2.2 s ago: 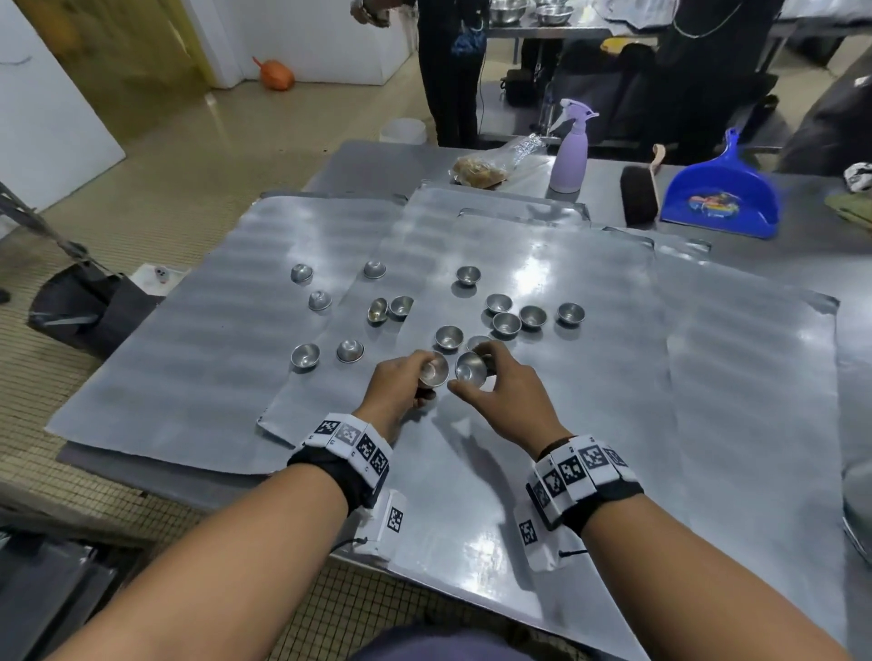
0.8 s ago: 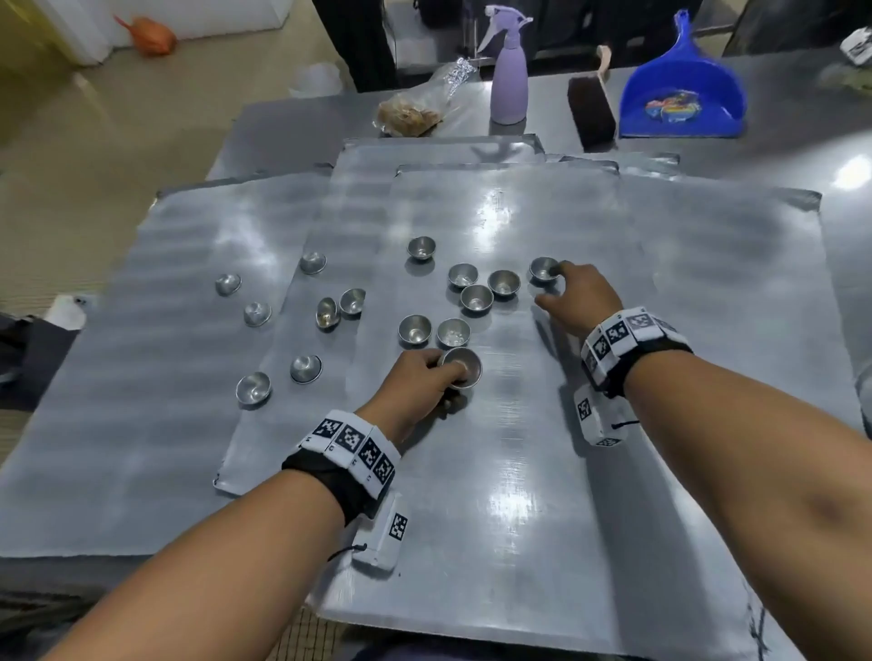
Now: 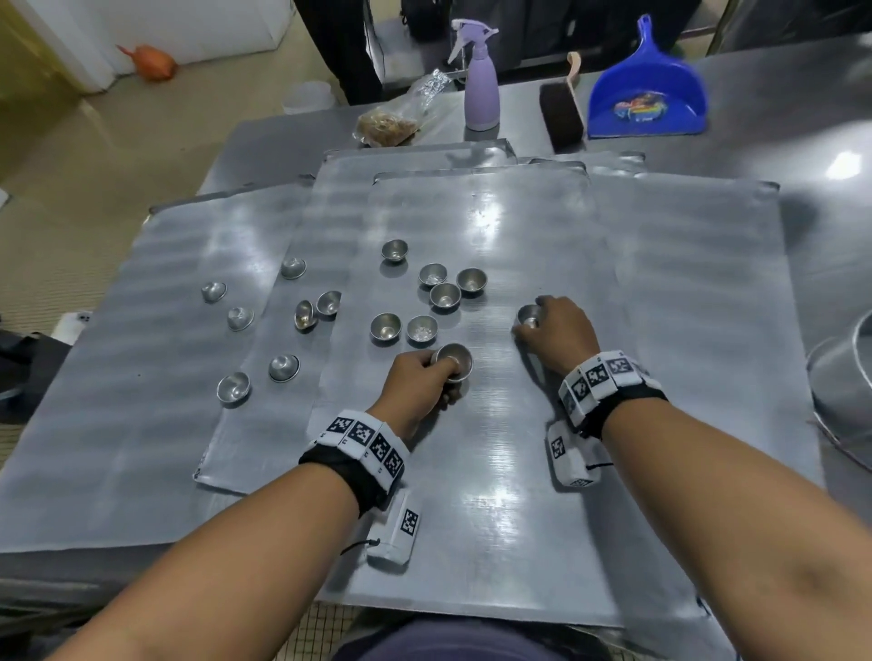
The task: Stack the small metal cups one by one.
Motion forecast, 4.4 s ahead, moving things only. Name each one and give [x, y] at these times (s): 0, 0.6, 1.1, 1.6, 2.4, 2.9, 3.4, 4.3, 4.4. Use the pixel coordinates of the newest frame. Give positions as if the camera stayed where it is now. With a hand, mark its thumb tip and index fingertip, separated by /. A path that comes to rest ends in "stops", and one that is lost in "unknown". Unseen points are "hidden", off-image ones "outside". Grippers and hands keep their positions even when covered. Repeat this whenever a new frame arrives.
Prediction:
stack of small metal cups: [454, 361] [440, 350] [376, 322] [380, 326] [398, 340] [381, 333] [347, 335] [428, 340] [450, 337]
small metal cup: [529, 318] [464, 333] hidden hidden hidden hidden hidden hidden hidden
small metal cup: [471, 281] [471, 281] [471, 281] [467, 280] [476, 327] [393, 327] hidden hidden hidden
small metal cup: [421, 330] [421, 330] [421, 330] [421, 330] [421, 330] [418, 328] [416, 326] [497, 340] [520, 342]
left hand: [453, 368]/[457, 374] [443, 333]/[447, 342] [389, 327]/[389, 333] [386, 333]/[384, 339] [405, 343]/[405, 348] [372, 302]/[396, 326] [354, 337]/[353, 345] [435, 343]/[430, 344] [455, 342]/[452, 344]
right hand: [514, 330]/[533, 313] [444, 354]/[457, 315] [433, 329]/[444, 300] [481, 300]/[468, 292] [460, 344]/[470, 313] [380, 346]/[387, 306] [413, 344]/[414, 325] [485, 352]/[495, 322] [507, 354]/[519, 325]

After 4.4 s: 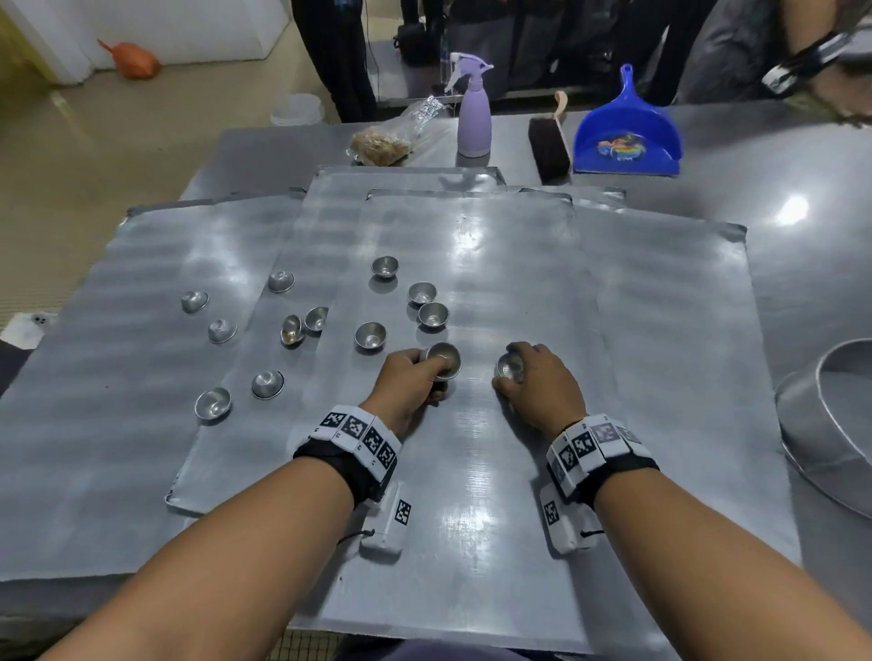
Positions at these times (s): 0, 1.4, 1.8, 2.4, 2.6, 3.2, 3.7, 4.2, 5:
stack of small metal cups: [443, 360] [541, 338] stops
small metal cup: [510, 367] [465, 384] [446, 381] [420, 362] [386, 337] hidden hidden hidden hidden
small metal cup: [371, 335] [375, 335] [375, 342] [368, 345] [367, 343] [362, 342] [368, 350] [359, 345] [352, 332]
small metal cup: [432, 316] [432, 316] [432, 316] [432, 316] [432, 316] [433, 315] [436, 327] [432, 349] hidden
left hand: [447, 364]/[444, 366] [370, 324]/[355, 312] [367, 336]/[356, 335] [364, 352]/[372, 356] [353, 326]/[370, 346] [356, 348]/[364, 350] [358, 347]/[366, 357] [351, 348]/[364, 352] [344, 335]/[354, 338]
right hand: [497, 378]/[509, 349] [453, 397]/[459, 365] [433, 394]/[441, 362] [402, 377]/[416, 344] [366, 353]/[385, 319] [419, 338]/[430, 315] [422, 337]/[427, 337] [412, 360]/[425, 337] [379, 345]/[397, 310]

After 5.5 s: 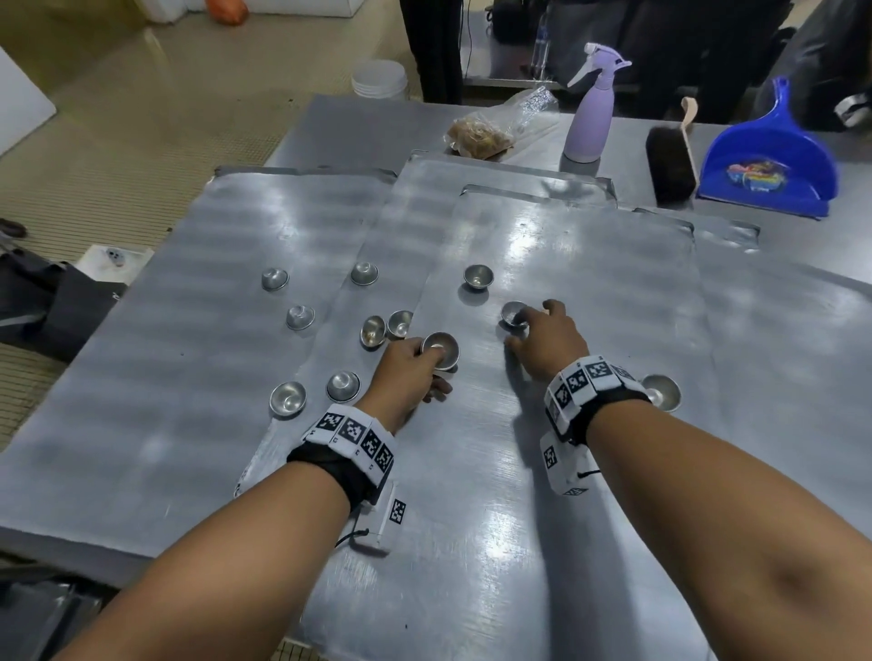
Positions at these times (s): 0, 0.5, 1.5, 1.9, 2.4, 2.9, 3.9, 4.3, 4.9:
small metal cup: [439, 350] [439, 351] [410, 342] [402, 326] [390, 335] [406, 356] [299, 437] [224, 405] [213, 400]
small metal cup: [514, 315] [515, 357] hidden hidden hidden hidden hidden hidden hidden
small metal cup: [478, 277] [478, 277] [478, 277] [478, 277] [479, 289] [484, 355] [300, 433] hidden hidden
left hand: [437, 351]/[447, 357] [435, 354]/[443, 362] [411, 345]/[417, 350] [396, 330]/[405, 335] [385, 339]/[394, 341] [403, 361]/[411, 367] [302, 429]/[313, 432] [223, 408]/[236, 413] [205, 407]/[221, 410]
right hand: [512, 339]/[516, 323] [503, 370]/[518, 331] [415, 372]/[436, 322] [470, 305]/[483, 285] [472, 301]/[473, 303] [467, 370]/[481, 344] [281, 475]/[290, 409] [276, 421]/[289, 376] [275, 414]/[286, 395]

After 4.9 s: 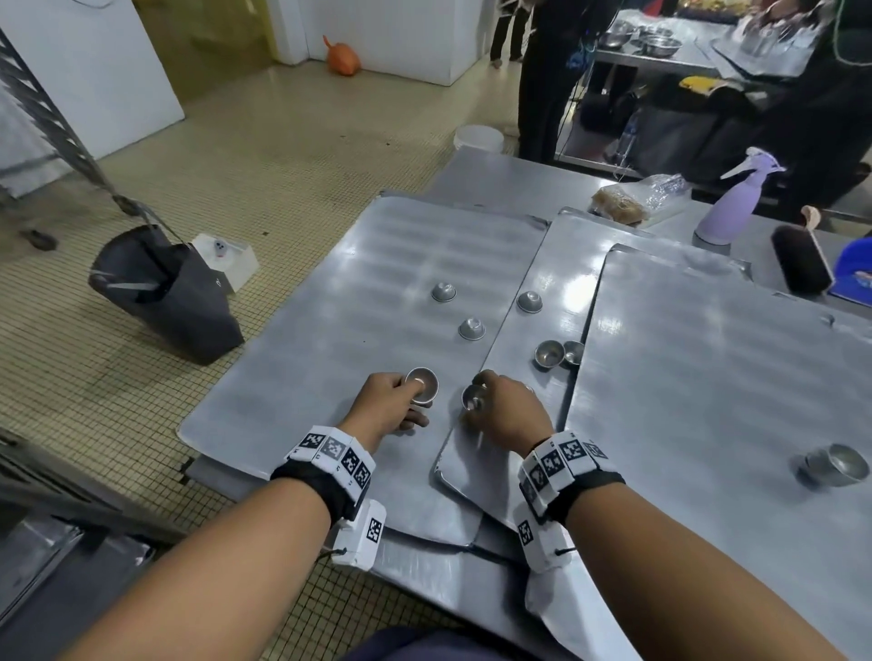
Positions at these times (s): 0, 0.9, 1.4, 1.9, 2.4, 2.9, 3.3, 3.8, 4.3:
small metal cup: [421, 384] [432, 379] [447, 378] [451, 381] [447, 383] [446, 379] [454, 366] [454, 356] [466, 367]
small metal cup: hidden hidden [513, 398] [504, 387] [509, 394] [511, 393] [484, 360] hidden hidden
left hand: [416, 388]/[423, 395] [435, 381]/[442, 386] [451, 380]/[450, 386] [455, 382]/[448, 393] [451, 382]/[447, 391] [449, 380]/[447, 387] [452, 348]/[460, 363] [453, 360]/[458, 362] [464, 370]/[468, 375]
right hand: [471, 409]/[475, 394] [456, 401]/[472, 367] [512, 399]/[512, 387] [499, 395]/[500, 376] [502, 405]/[504, 374] [501, 404]/[507, 383] [465, 376]/[480, 344] [516, 368]/[531, 341] [544, 365]/[546, 341]

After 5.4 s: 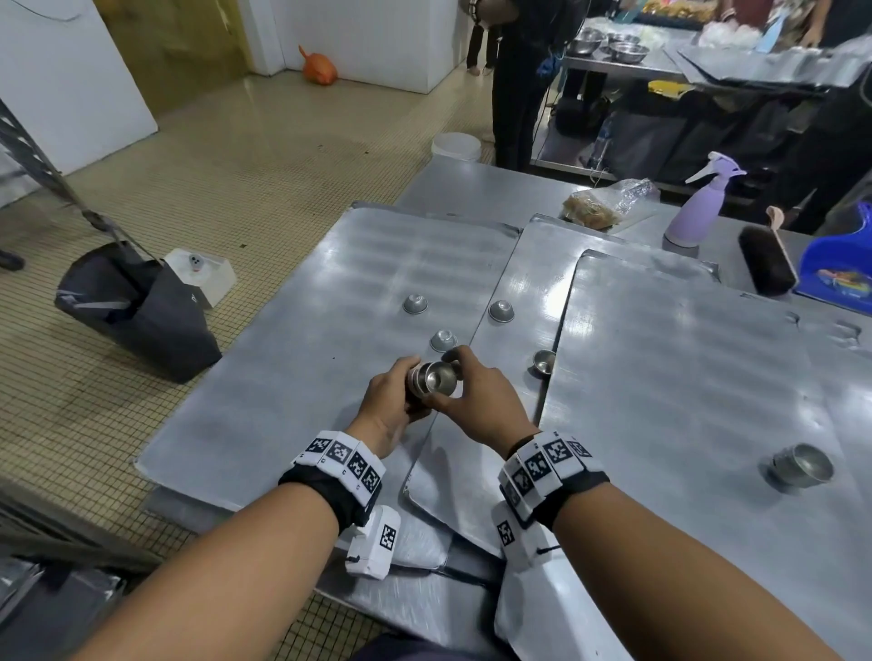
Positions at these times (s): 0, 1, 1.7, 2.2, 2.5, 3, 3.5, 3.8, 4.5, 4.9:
small metal cup: [421, 380] [450, 375] [428, 378] [417, 374] [420, 364] [430, 361] [429, 364] [438, 372] [419, 382] [399, 375]
small metal cup: [544, 364] [548, 358] [492, 358] [426, 368] hidden hidden hidden hidden hidden hidden
small metal cup: [500, 312] [500, 312] [500, 312] [500, 312] [500, 312] [502, 310] [500, 322] [505, 354] [490, 371] [459, 365]
left hand: [419, 361]/[431, 376] [449, 379]/[453, 380] [425, 382]/[431, 385] [411, 342]/[432, 368] [423, 354]/[422, 364] [429, 362]/[430, 366] [431, 364]/[435, 366] [438, 373]/[443, 375] [419, 384]/[422, 387] [401, 377]/[404, 380]
right hand: [426, 395]/[444, 362] [545, 366]/[548, 341] [474, 376]/[484, 348] [411, 387]/[423, 351] [444, 376]/[458, 348] [504, 319]/[508, 298] [499, 327]/[501, 311] [495, 360]/[506, 354] [479, 390]/[484, 352] [445, 383]/[458, 354]

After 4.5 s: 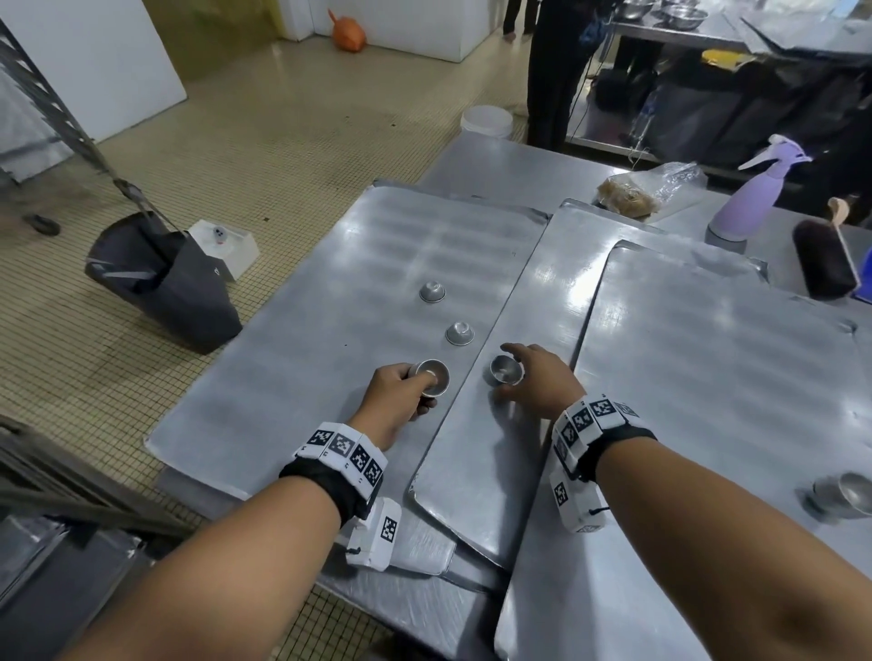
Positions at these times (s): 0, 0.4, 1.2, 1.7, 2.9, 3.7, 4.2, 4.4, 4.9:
small metal cup: [431, 377] [411, 369] [385, 355] [378, 356] [372, 381] [355, 317] [353, 316] [358, 319] [350, 332]
small metal cup: [507, 369] [474, 362] hidden hidden hidden hidden hidden hidden hidden
small metal cup: [459, 333] [459, 333] [459, 333] [438, 341] [403, 370] hidden hidden hidden hidden
small metal cup: [432, 292] [432, 292] [432, 292] [432, 292] [432, 292] [432, 292] [426, 299] [422, 307] [416, 333]
left hand: [430, 380]/[434, 384] [412, 371]/[415, 375] [384, 359]/[387, 358] [378, 361]/[379, 362] [364, 362]/[375, 375] [358, 319]/[357, 320] [355, 318]/[354, 320] [360, 319]/[360, 321] [353, 335]/[351, 335]
right hand: [493, 389]/[501, 348] [458, 381]/[473, 351] [459, 337]/[465, 319] [441, 349]/[440, 334] [372, 397]/[399, 361] [422, 308]/[439, 291] [425, 297]/[433, 289] [415, 315]/[424, 297] [404, 341]/[416, 318]

